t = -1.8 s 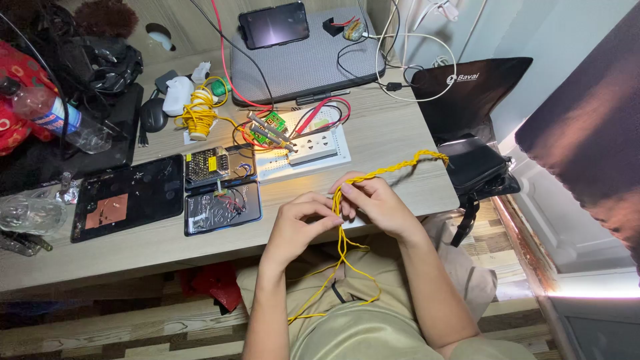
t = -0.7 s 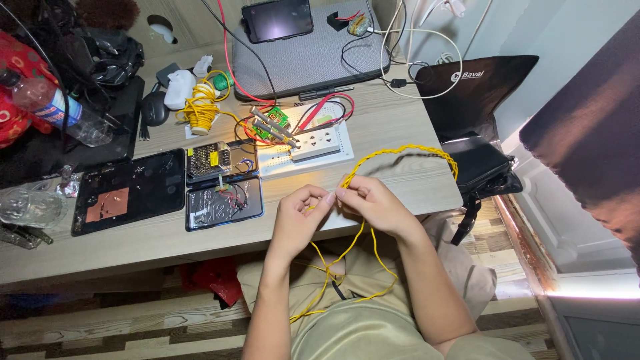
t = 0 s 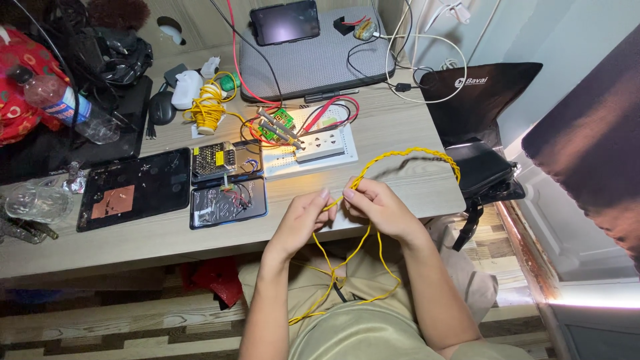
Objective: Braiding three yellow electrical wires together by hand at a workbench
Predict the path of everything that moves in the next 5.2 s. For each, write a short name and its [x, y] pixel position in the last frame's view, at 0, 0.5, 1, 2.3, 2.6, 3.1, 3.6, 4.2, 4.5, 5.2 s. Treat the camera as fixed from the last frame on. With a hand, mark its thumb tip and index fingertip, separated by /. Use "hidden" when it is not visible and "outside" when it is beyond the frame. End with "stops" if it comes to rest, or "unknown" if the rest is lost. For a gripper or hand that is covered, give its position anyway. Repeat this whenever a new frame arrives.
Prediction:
three partly braided yellow wires: [353, 188] [356, 189] [364, 180] [371, 176] [375, 173] [375, 173] [377, 172] [393, 166] [387, 169] [374, 173]
left hand: [331, 190]/[338, 219] [341, 200]/[332, 217] [332, 199]/[342, 209] [341, 196]/[350, 198] [344, 204]/[349, 217] [349, 205]/[359, 202] [340, 208]/[356, 202] [306, 266]/[319, 280] [222, 319]/[226, 333] [207, 292]/[204, 293]
right hand: [345, 192]/[345, 206] [345, 194]/[350, 206] [352, 180]/[352, 195] [361, 172]/[363, 189] [369, 168]/[370, 183] [370, 166]/[373, 185] [371, 165]/[375, 185] [387, 159]/[390, 177] [380, 161]/[383, 180] [385, 157]/[363, 182]

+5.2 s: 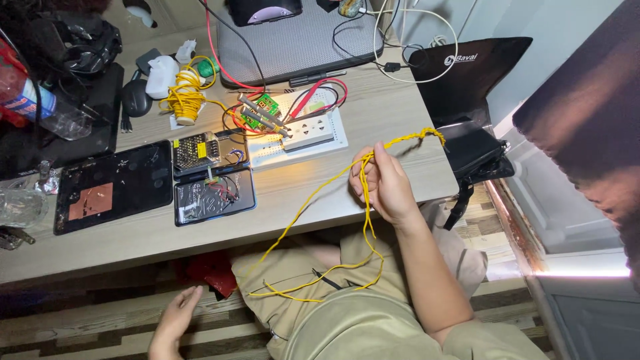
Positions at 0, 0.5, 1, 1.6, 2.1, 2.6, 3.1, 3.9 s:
three partly braided yellow wires: [366, 160] [364, 164] [351, 165] [342, 170] [341, 174] [343, 182] [345, 169] [352, 169]
left hand: [200, 288]/[198, 288] [288, 228]/[298, 219] [353, 186]/[340, 172] [341, 181]/[334, 180] [334, 184]/[335, 173] [337, 187]/[343, 180] [331, 184]/[332, 176] [333, 182]/[342, 187]
right hand: [377, 143]/[354, 169] [368, 150]/[354, 168] [355, 152]/[340, 168] [347, 163]/[328, 148] [345, 167]/[325, 157] [343, 170]/[323, 161] [338, 172]/[331, 177] [347, 170]/[344, 182]

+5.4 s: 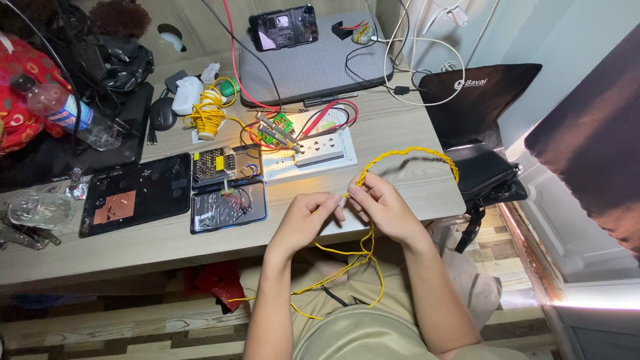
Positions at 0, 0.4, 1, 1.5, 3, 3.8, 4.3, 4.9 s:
three partly braided yellow wires: [359, 185] [358, 184] [365, 179] [365, 178] [373, 174] [383, 167] [382, 168] [361, 182]
left hand: [342, 196]/[345, 216] [340, 195]/[338, 219] [331, 193]/[334, 203] [336, 194]/[334, 205] [322, 226]/[334, 252] [250, 296]/[248, 317] [202, 315]/[207, 329] [225, 323]/[225, 328]
right hand: [353, 188]/[350, 196] [351, 187]/[349, 196] [358, 177]/[352, 189] [358, 177]/[352, 188] [365, 172]/[360, 184] [374, 164]/[378, 177] [372, 166]/[377, 177] [366, 169]/[353, 191]

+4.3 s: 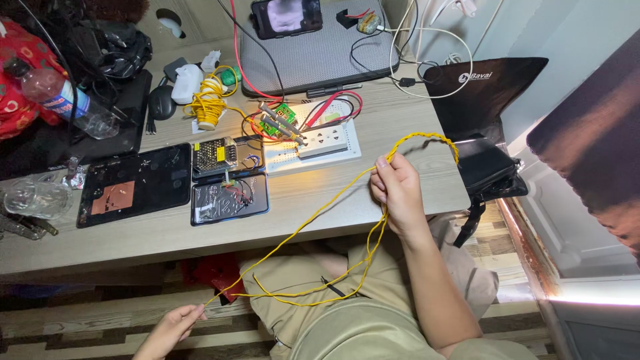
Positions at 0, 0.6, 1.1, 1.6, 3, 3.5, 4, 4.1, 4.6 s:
three partly braided yellow wires: [387, 162] [367, 176] [364, 177] [363, 179] [345, 178] [348, 172] [350, 166] [352, 163] [350, 170]
left hand: [203, 307]/[208, 321] [225, 315]/[225, 320] [254, 278]/[253, 290] [358, 194]/[358, 185] [346, 184]/[343, 176] [342, 175]/[345, 166] [341, 175]/[339, 168] [340, 175]/[340, 169] [345, 187]/[343, 179]
right hand: [378, 160]/[383, 171] [372, 163]/[358, 185] [371, 164]/[347, 175] [362, 172]/[348, 160] [347, 168]/[336, 167] [351, 165]/[341, 155] [352, 165]/[341, 160] [350, 165]/[343, 166] [347, 172]/[343, 179]

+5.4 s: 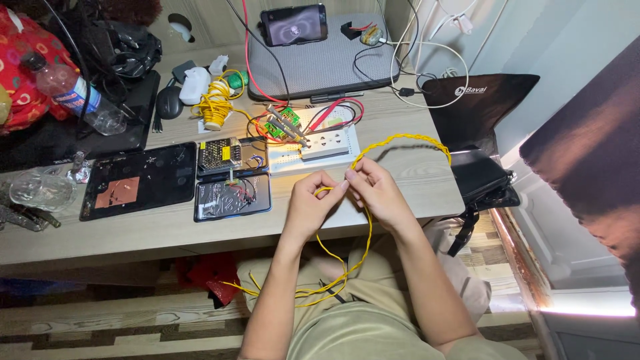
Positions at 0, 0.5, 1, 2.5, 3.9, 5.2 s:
three partly braided yellow wires: [353, 168] [357, 168] [359, 170] [368, 171] stops
left hand: [348, 186]/[345, 187] [346, 182]/[342, 187] [344, 179]/[347, 178] [354, 186]/[358, 196] [350, 187]/[364, 183] [356, 194]/[364, 194]
right hand: [348, 172]/[348, 179] [351, 169]/[348, 181] [349, 170]/[353, 181] [359, 166]/[358, 177] [366, 163]/[366, 173] [366, 161]/[368, 174]

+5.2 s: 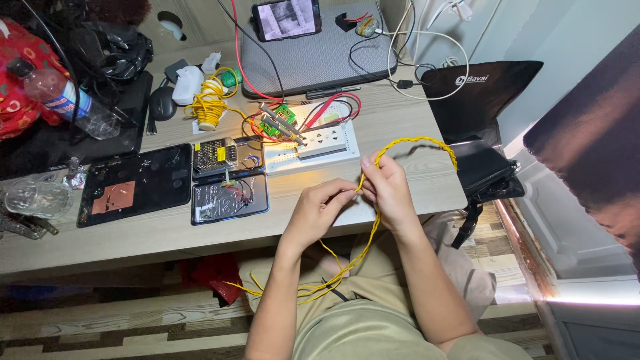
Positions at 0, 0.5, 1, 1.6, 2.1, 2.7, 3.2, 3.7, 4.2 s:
three partly braided yellow wires: [369, 170] [370, 167] [378, 164] [383, 161] [369, 166] [356, 174] stops
left hand: [353, 192]/[361, 192] [348, 188]/[357, 187] [350, 188]/[361, 187] [333, 217]/[349, 216] [195, 306]/[201, 314] [238, 279]/[233, 291] [323, 207]/[326, 187] [367, 212]/[352, 202] [360, 211]/[355, 204]
right hand: [362, 158]/[365, 170] [364, 158]/[365, 169] [375, 151]/[375, 164] [376, 151]/[375, 166] [359, 161]/[365, 172] [359, 159]/[334, 179] [362, 160]/[336, 172] stops

